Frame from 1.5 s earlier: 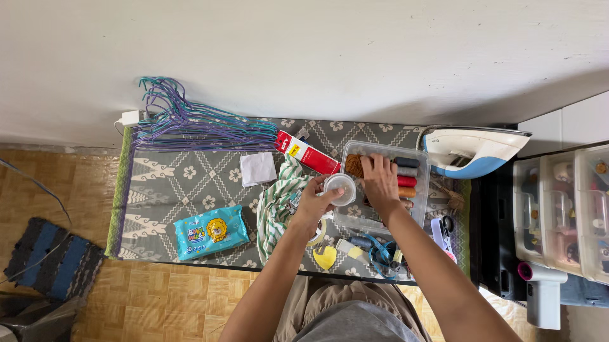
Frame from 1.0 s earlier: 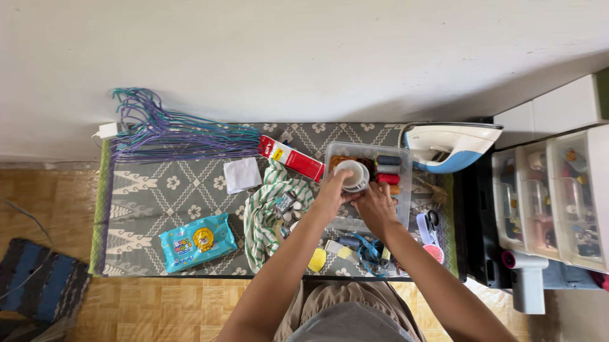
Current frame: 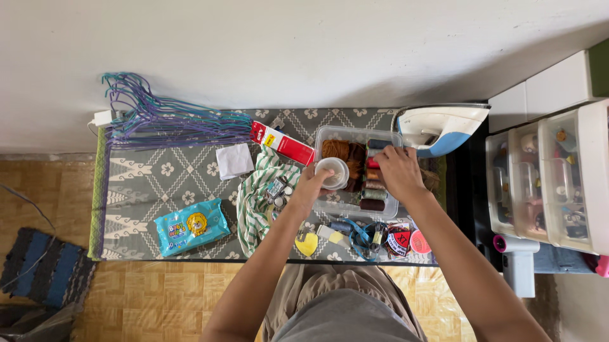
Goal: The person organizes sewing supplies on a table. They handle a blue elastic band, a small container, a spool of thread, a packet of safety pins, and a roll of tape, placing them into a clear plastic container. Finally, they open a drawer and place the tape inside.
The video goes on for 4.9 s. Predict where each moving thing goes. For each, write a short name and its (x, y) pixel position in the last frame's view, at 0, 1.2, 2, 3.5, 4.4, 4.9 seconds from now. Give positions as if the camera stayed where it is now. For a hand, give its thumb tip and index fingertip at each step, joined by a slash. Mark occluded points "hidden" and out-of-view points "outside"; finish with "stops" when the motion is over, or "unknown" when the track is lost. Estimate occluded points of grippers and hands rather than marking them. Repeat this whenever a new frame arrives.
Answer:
small olive thread spool: (377, 237) (377, 237) (377, 237) (383, 230) (341, 202) (336, 203)
left hand: (330, 170)/(331, 164) (333, 178)/(331, 172) (340, 162)/(330, 161) (333, 199)/(335, 196) (290, 199)/(291, 195) (277, 199)/(280, 195)
right hand: (382, 169)/(377, 160) (376, 172)/(377, 157) (380, 163)/(382, 155) (378, 234)/(387, 237) (345, 204)/(344, 198) (346, 200)/(337, 196)

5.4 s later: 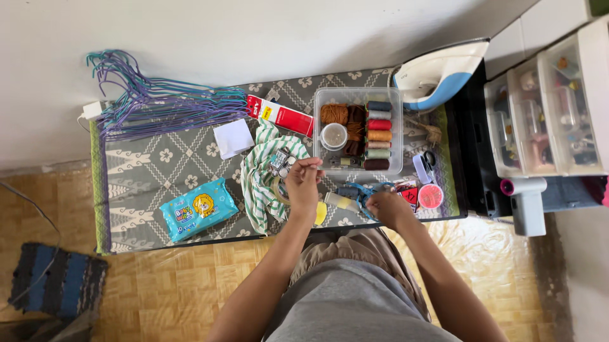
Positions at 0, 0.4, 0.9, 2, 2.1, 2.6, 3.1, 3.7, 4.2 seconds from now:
blue measuring tape: (364, 197) (369, 190) (381, 189) (393, 159) (390, 160) (386, 163) (374, 175) (375, 171) (398, 145)
left hand: (314, 163)/(318, 162) (312, 173)/(318, 171) (358, 191)/(364, 167) (383, 180)/(385, 159) (380, 178)/(381, 158) (378, 180)/(377, 154) (364, 175)/(364, 157) (369, 171)/(372, 157) (331, 145)/(329, 130)
right hand: (370, 206)/(370, 205) (365, 208)/(369, 205) (399, 197)/(396, 196) (415, 173)/(406, 159) (412, 175)/(403, 161) (410, 173)/(405, 157) (420, 173)/(432, 174) (393, 180)/(390, 165) (424, 146)/(416, 128)

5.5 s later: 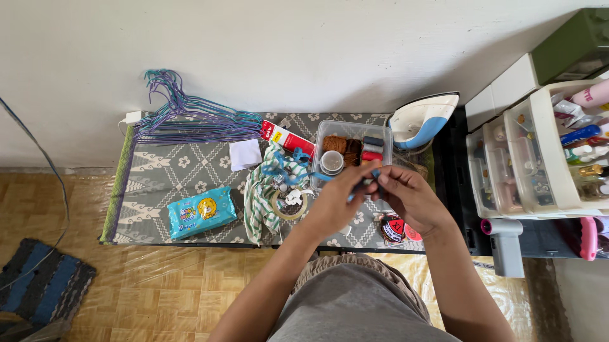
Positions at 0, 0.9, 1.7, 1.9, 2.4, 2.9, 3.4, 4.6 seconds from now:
blue measuring tape: (366, 181) (364, 195) (361, 207) (359, 212) (357, 219) (359, 211) (359, 211) (357, 218)
left hand: (362, 190)/(370, 166) (359, 211)/(361, 189) (353, 209)/(357, 201) (352, 214)/(355, 206) (353, 215)/(358, 209) (347, 203)/(355, 200) (350, 210)/(354, 203) (348, 223)/(357, 209)
right hand: (384, 180)/(375, 179) (372, 203)/(376, 199) (371, 209)/(371, 203) (369, 211)/(370, 203) (368, 213)/(364, 213) (367, 207)/(367, 201) (364, 210)/(363, 202) (369, 209)/(361, 205)

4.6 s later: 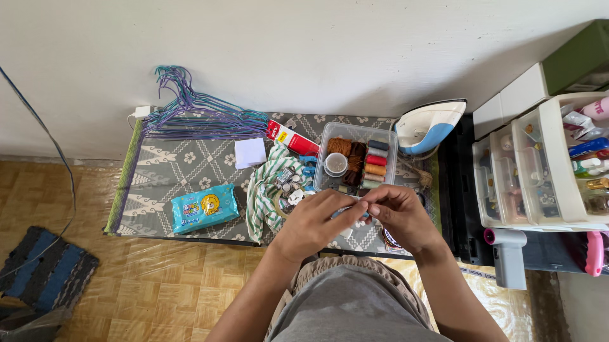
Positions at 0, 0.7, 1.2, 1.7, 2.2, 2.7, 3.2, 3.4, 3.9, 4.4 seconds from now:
blue measuring tape: (362, 215) (361, 205) (363, 201) (374, 205) (372, 212) (362, 207) (353, 245) (364, 246) (368, 237) (370, 228)
blue-grey thread spool: hidden hidden hidden hidden hidden hidden (344, 215) (344, 213) (380, 188) (380, 187)
left hand: (352, 218)/(362, 204) (353, 208)/(351, 202) (359, 207)/(350, 202) (361, 203)/(360, 197) (359, 200)/(354, 196) (369, 233)/(353, 233) (339, 222)/(342, 215) (340, 222)/(345, 216) (372, 197)/(375, 186) (370, 188)/(377, 184)
right hand: (373, 208)/(366, 203) (367, 211)/(365, 198) (365, 212)/(365, 201) (376, 214)/(379, 208) (381, 225)/(378, 230) (365, 188)/(366, 182) (369, 226)/(374, 230) (374, 225)/(378, 228) (394, 202)/(394, 206) (394, 194)/(392, 195)

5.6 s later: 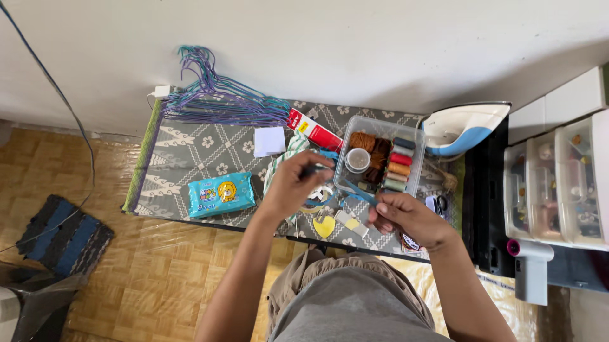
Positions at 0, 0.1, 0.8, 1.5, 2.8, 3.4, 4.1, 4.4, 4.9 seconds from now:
blue measuring tape: (357, 192) (363, 193) (257, 185) (179, 301) (200, 302) (203, 285) (252, 226) (271, 250) (292, 220)
left hand: (331, 177)/(328, 170) (310, 159)/(310, 157) (266, 207)/(253, 189) (188, 327)/(218, 329) (150, 325)/(154, 316) (187, 323)/(184, 313) (252, 262)/(250, 254) (256, 238)/(257, 230) (282, 212)/(281, 212)
right hand: (378, 204)/(372, 220) (390, 210)/(381, 224) (256, 203)/(241, 201) (164, 271)/(144, 266) (234, 284)/(238, 281) (218, 275)/(213, 260) (259, 197)/(254, 191) (281, 214)/(273, 212) (306, 228)/(303, 225)

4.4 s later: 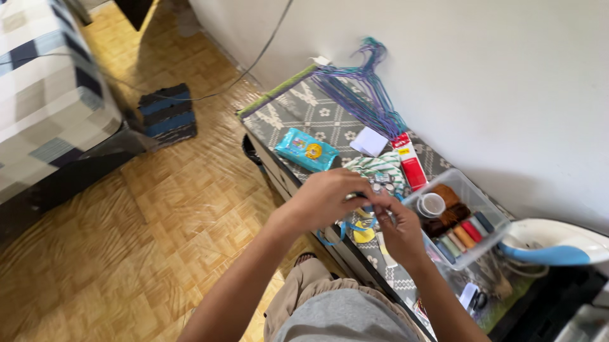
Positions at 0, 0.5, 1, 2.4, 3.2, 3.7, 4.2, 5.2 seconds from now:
blue measuring tape: (354, 224) (380, 218) (401, 229) (411, 211) (447, 188) (429, 201) (443, 205) (445, 228)
left hand: (364, 204)/(367, 200) (386, 204)/(382, 205) (393, 229)/(413, 222) (383, 185)/(380, 157) (426, 171)/(411, 173) (441, 200)/(448, 190) (418, 172)/(428, 142) (431, 237)/(427, 249)
right hand: (375, 207)/(368, 202) (380, 234)/(377, 231) (401, 240)/(399, 235) (437, 222)/(429, 227) (459, 202)/(457, 206) (462, 205)/(454, 209) (455, 211)/(443, 223) (471, 227)/(474, 214)

